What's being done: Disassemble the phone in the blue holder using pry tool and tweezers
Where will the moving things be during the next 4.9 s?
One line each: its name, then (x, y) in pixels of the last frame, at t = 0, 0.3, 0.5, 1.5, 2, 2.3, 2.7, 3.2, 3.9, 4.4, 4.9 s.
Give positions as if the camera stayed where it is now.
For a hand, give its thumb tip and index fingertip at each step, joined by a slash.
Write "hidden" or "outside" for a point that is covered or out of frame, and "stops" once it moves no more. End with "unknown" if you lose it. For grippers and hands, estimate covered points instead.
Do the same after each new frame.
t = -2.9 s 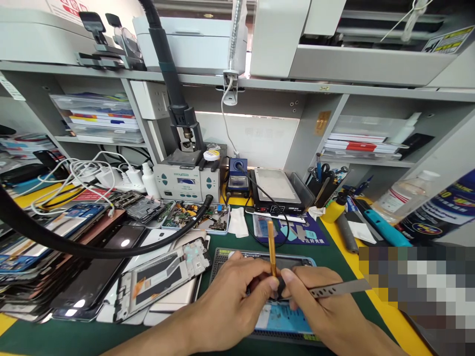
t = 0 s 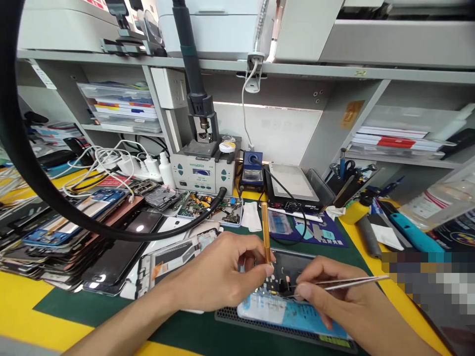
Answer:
gold-handled pry knife: (266, 240) (269, 249) (270, 251) (273, 263) (267, 260) (271, 260) (271, 261) (270, 259) stops
silver perforated tweezers: (338, 286) (339, 285) (337, 286) (337, 292) (336, 292) (336, 290) (336, 291) (337, 294) (340, 296) stops
left hand: (272, 270)/(268, 278) (274, 277)/(271, 285) (275, 277)/(274, 284) (275, 284)/(278, 295) (272, 284)/(276, 295) (272, 284)/(279, 292) (274, 285)/(274, 294) (275, 287)/(268, 293) (274, 286)/(265, 294) (273, 289)/(264, 298) (274, 289)/(263, 297)
right hand: (293, 283)/(302, 299) (292, 277)/(300, 306) (291, 278)/(299, 306) (285, 283)/(293, 310) (285, 283)/(291, 308) (285, 285)/(294, 312) (285, 286)/(294, 312) (284, 283)/(293, 310) (286, 286)/(293, 313) (285, 287)/(291, 312) (285, 287)/(290, 310)

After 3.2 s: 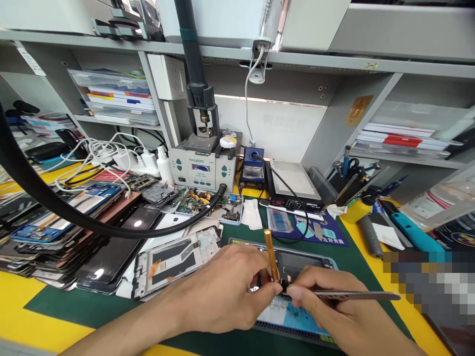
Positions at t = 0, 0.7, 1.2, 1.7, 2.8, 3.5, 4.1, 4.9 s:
silver perforated tweezers: (342, 296) (345, 298) (346, 301) (346, 301) stops
left hand: (277, 287)/(270, 293) (276, 287)/(267, 294) (275, 290)/(266, 299) (277, 290)/(266, 298) (279, 288)/(264, 299) (285, 278)/(277, 293) (286, 277)/(282, 291) (283, 277)/(274, 284)

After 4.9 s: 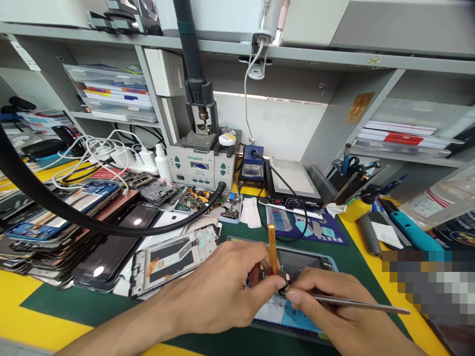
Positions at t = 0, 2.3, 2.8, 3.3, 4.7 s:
gold-handled pry knife: (273, 254) (277, 265) (284, 262) (287, 267) (267, 267)
silver perforated tweezers: (347, 303) hidden hidden (349, 278) (339, 273)
left hand: (281, 276)/(272, 283) (311, 285)/(306, 277) (284, 250)/(284, 251) (279, 256)/(280, 255) (274, 279)/(283, 275)

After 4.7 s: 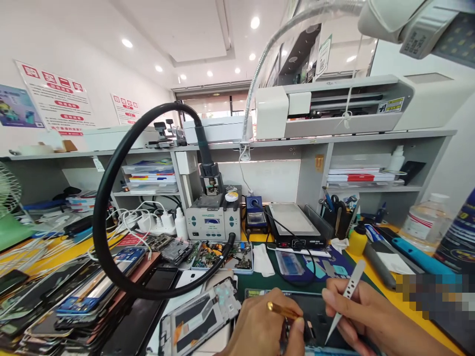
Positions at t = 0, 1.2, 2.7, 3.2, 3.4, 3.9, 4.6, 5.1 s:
gold-handled pry knife: (285, 311) (277, 287) (277, 286) (265, 272) (269, 275) (276, 284) (267, 274) (279, 287)
left hand: (293, 322)/(302, 318) (295, 283)/(291, 306) (301, 287)/(296, 306) (286, 272)/(284, 292) (290, 274)/(284, 291) (303, 289)/(297, 308) (288, 275)/(284, 297) (300, 287)/(295, 311)
right hand: (313, 289)/(333, 313) (317, 296)/(328, 330) (320, 302)/(333, 314) (324, 300)/(341, 312) (322, 293)/(339, 307) (314, 302)/(320, 317) (322, 291)/(327, 310) (318, 303)/(328, 325)

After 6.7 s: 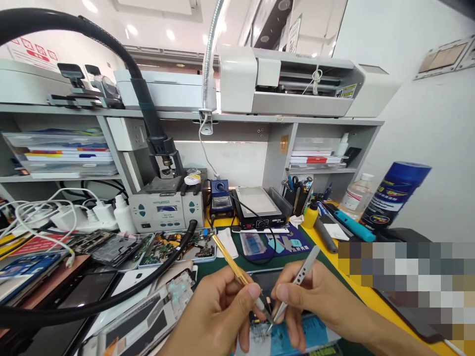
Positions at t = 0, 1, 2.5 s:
right hand: (274, 290)/(280, 307) (275, 278)/(276, 292) (277, 286)/(284, 305)

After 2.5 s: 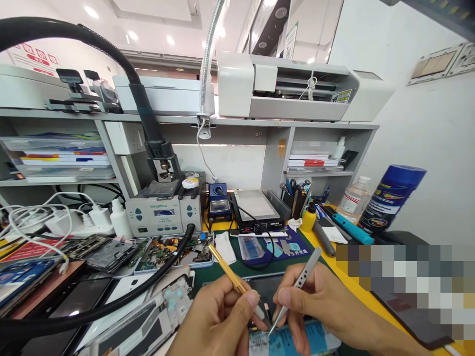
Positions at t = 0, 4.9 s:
silver perforated tweezers: (296, 289) (304, 278)
right hand: (275, 293)/(283, 312) (276, 292)/(274, 284)

